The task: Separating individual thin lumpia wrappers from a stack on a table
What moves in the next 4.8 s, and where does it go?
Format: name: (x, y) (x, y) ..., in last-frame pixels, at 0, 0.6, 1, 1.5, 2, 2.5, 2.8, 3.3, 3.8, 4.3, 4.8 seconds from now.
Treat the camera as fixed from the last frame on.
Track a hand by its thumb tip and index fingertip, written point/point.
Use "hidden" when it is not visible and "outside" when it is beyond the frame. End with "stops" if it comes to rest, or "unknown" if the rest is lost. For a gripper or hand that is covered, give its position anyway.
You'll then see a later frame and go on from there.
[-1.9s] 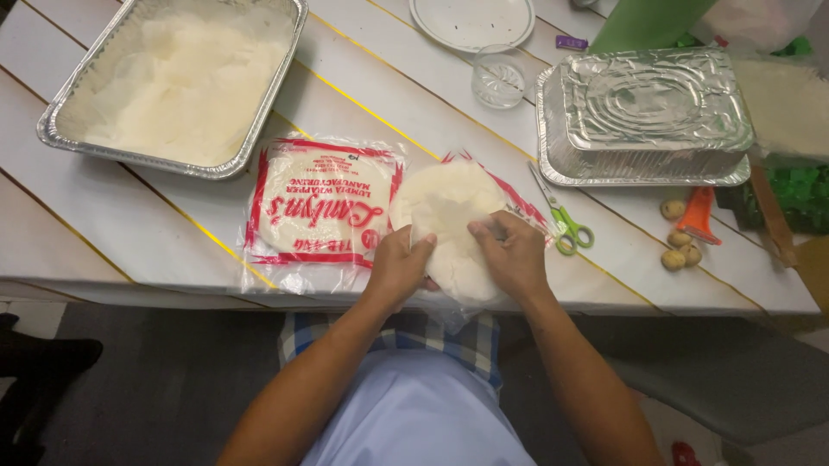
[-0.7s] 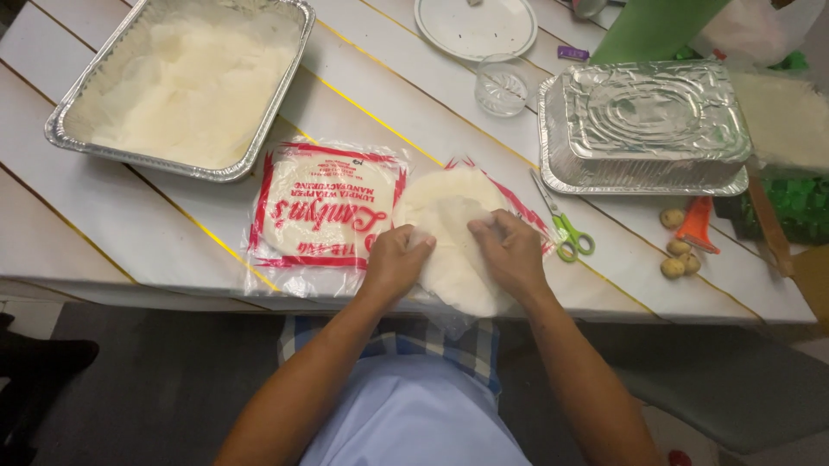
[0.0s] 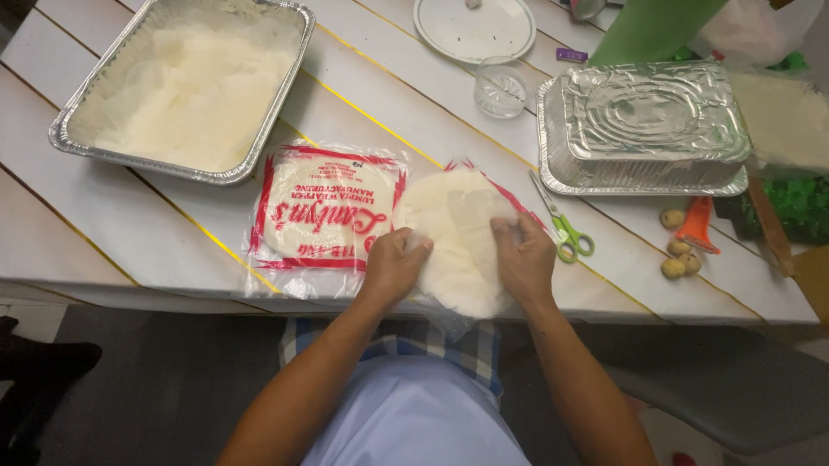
thin translucent round lumpia wrapper: (471, 234) (478, 233) (474, 231) (468, 228) (476, 234) (475, 231) (475, 234) (478, 234) (486, 231) (486, 231) (622, 297)
left hand: (430, 245)/(428, 248) (429, 243)/(416, 225) (424, 262)/(402, 227) (456, 271)/(449, 258) (455, 278)/(450, 258) (458, 272)/(451, 252) (458, 277)/(450, 250) (455, 277)/(447, 255) (456, 277)/(449, 252) (454, 276)/(452, 242) (571, 334)/(565, 294)
right hand: (496, 221)/(499, 230) (509, 216)/(511, 225) (489, 214)/(495, 219) (465, 227)/(479, 221) (503, 217)/(510, 226) (475, 222)/(488, 210) (451, 224)/(468, 208) (475, 217)/(484, 213) (495, 213)/(505, 215) (488, 218)/(497, 208) (627, 273)/(630, 282)

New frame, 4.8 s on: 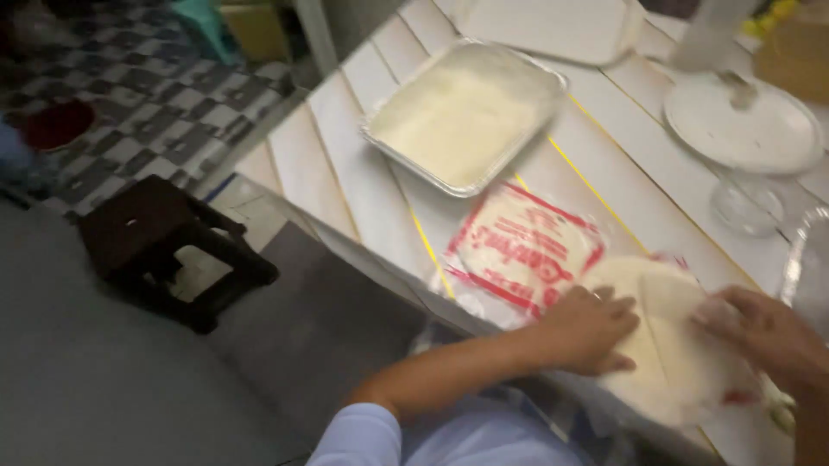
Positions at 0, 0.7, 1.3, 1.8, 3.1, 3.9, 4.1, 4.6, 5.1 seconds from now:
thin translucent round lumpia wrapper: (686, 334) (565, 250) (554, 247) (562, 246) (571, 249) (579, 249) stops
left hand: (629, 366)/(625, 323) (531, 292)/(529, 246) (519, 287)/(513, 243) (519, 288)/(511, 244) (530, 266)/(525, 226) (531, 267)/(540, 228) stops
right hand: (697, 310)/(696, 319) (565, 224)/(578, 215) (565, 217)/(574, 215) (582, 223)/(591, 227) (600, 228)/(607, 234) (575, 239)/(579, 231) (576, 235)/(584, 232) (591, 235)/(599, 233) (604, 241)/(608, 241)

